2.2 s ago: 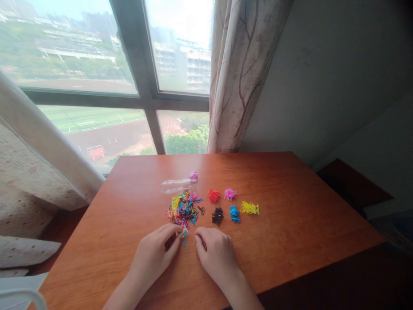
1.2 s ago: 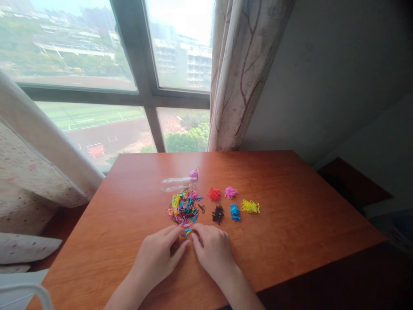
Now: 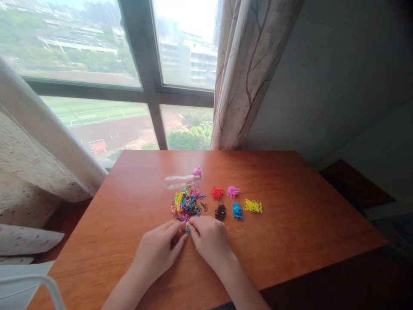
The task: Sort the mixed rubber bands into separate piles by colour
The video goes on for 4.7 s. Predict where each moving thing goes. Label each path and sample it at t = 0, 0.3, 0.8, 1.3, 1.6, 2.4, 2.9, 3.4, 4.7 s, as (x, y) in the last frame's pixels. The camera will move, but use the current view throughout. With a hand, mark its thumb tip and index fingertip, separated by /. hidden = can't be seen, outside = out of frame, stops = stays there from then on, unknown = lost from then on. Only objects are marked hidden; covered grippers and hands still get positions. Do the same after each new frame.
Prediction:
yellow rubber band: (188, 224) (194, 223) (228, 211) (258, 206) hidden hidden hidden hidden hidden
blue rubber band: (187, 229) (187, 229) (187, 229) (187, 229) (187, 229) (188, 224) (240, 210) hidden hidden
left hand: (183, 235)/(183, 236) (182, 234)/(187, 232) (182, 233)/(185, 233) (183, 234)/(186, 233) (182, 234)/(186, 232) (185, 227)/(186, 229) (234, 212)/(235, 214) (209, 211)/(211, 213) (185, 233)/(188, 235)
right hand: (193, 224)/(190, 227) (198, 223)/(194, 225) (234, 212)/(232, 214) (263, 202)/(262, 203) (247, 208)/(243, 207) (202, 235)/(198, 239) (203, 241)/(197, 237) (204, 235)/(200, 240) (197, 226)/(192, 224)

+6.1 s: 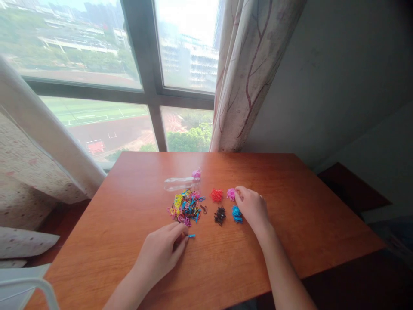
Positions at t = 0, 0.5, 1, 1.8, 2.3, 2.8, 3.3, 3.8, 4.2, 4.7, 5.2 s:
blue rubber band: (192, 237) (192, 237) (192, 236) (194, 235) (239, 216) hidden hidden hidden hidden hidden hidden
black rubber band: hidden hidden hidden hidden hidden hidden hidden (184, 220) (182, 220) (179, 221) (212, 219)
left hand: (183, 238)/(185, 241) (184, 237)/(184, 241) (184, 237)/(185, 241) (185, 238)/(186, 241) (184, 238)/(186, 241) (183, 232)/(186, 231) (185, 227)/(185, 227) (183, 222)/(185, 222) (181, 224)/(182, 226) (179, 222)/(181, 223) (204, 221)/(208, 224)
right hand: (237, 193)/(235, 194) (211, 227)/(207, 229) (198, 239)/(197, 243) (201, 237)/(198, 241) (242, 219)/(239, 220) (226, 224)/(222, 223) (203, 237)/(199, 242) stops

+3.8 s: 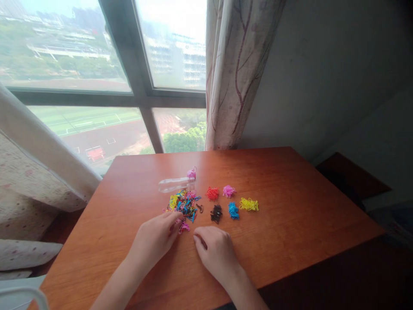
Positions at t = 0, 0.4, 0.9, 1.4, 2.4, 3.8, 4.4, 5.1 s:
black rubber band: (181, 220) (178, 221) (176, 222) (208, 219) hidden hidden hidden hidden
pink rubber band: hidden hidden hidden hidden (190, 225) (231, 188) hidden hidden
left hand: (179, 223)/(182, 222) (178, 225)/(179, 227) (175, 223)/(178, 224) (200, 220)/(204, 224) (175, 233)/(178, 232) (177, 237)/(180, 237) (171, 231)/(174, 225) (173, 226)/(182, 214)
right hand: (199, 237)/(196, 241) (199, 237)/(196, 242) (199, 238)/(196, 242) (200, 238)/(198, 241) (197, 233)/(194, 233) (236, 189)/(234, 189) (206, 227)/(202, 231) (201, 234)/(197, 240)

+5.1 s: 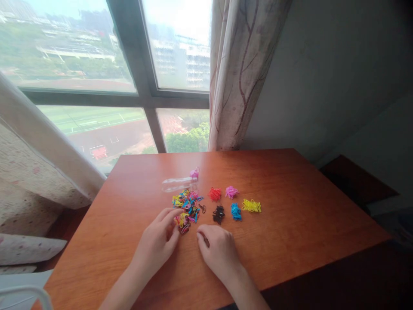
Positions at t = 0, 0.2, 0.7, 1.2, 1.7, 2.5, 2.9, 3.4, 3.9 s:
red rubber band: hidden hidden hidden (175, 223) (176, 217) (215, 192) hidden hidden hidden
yellow rubber band: hidden hidden hidden hidden hidden hidden hidden (183, 224) (191, 220)
left hand: (176, 226)/(185, 213) (171, 227)/(178, 215) (177, 224)/(180, 217) (175, 225)/(179, 221) (174, 220)/(177, 218) (211, 192)/(216, 192) (186, 210)/(189, 208) (175, 230)/(180, 227) (182, 229)/(185, 229)
right hand: (203, 234)/(200, 240) (203, 234)/(200, 240) (203, 235)/(200, 241) (203, 234)/(200, 240) (203, 235)/(200, 240) (203, 236)/(198, 238) (203, 235)/(198, 239) (188, 229)/(186, 231) (198, 220)/(194, 221)

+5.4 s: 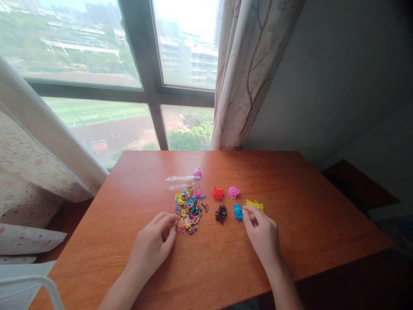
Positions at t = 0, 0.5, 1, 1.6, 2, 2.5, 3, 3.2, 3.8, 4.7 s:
pink rubber band: hidden (180, 226) (182, 226) (210, 212) (234, 186) hidden hidden hidden hidden hidden
left hand: (174, 226)/(181, 222) (177, 228)/(183, 225) (181, 229)/(183, 229) (204, 210)/(207, 212) (232, 187)/(234, 186) (216, 191)/(218, 190) (180, 220)/(183, 219) (176, 227)/(180, 226) stops
right hand: (246, 211)/(243, 210) (209, 230)/(203, 232) (208, 232)/(202, 234) (206, 233)/(203, 238) (206, 232)/(202, 235) (207, 233)/(201, 235) (205, 233)/(201, 235) (203, 231)/(199, 231) (202, 230)/(197, 233) (207, 224)/(204, 227)

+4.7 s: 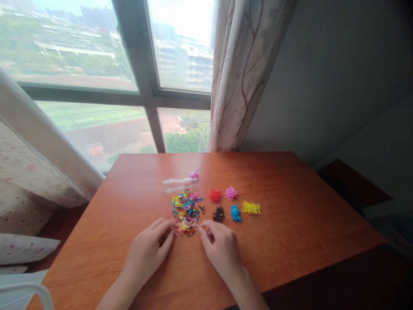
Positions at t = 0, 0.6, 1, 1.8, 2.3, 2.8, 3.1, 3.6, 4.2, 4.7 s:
pink rubber band: (197, 226) (233, 192) hidden hidden hidden hidden hidden hidden hidden hidden
black rubber band: (191, 233) (191, 233) (191, 233) (191, 233) (192, 234) (196, 232) (196, 230) (220, 216) hidden hidden
right hand: (204, 226)/(202, 230) (235, 193)/(235, 195) (231, 202)/(229, 203) (202, 234)/(197, 236) (201, 234)/(195, 236) (202, 232)/(199, 235) (203, 231)/(200, 233) (224, 217)/(221, 219) (204, 232)/(200, 235) (198, 234)/(195, 237)

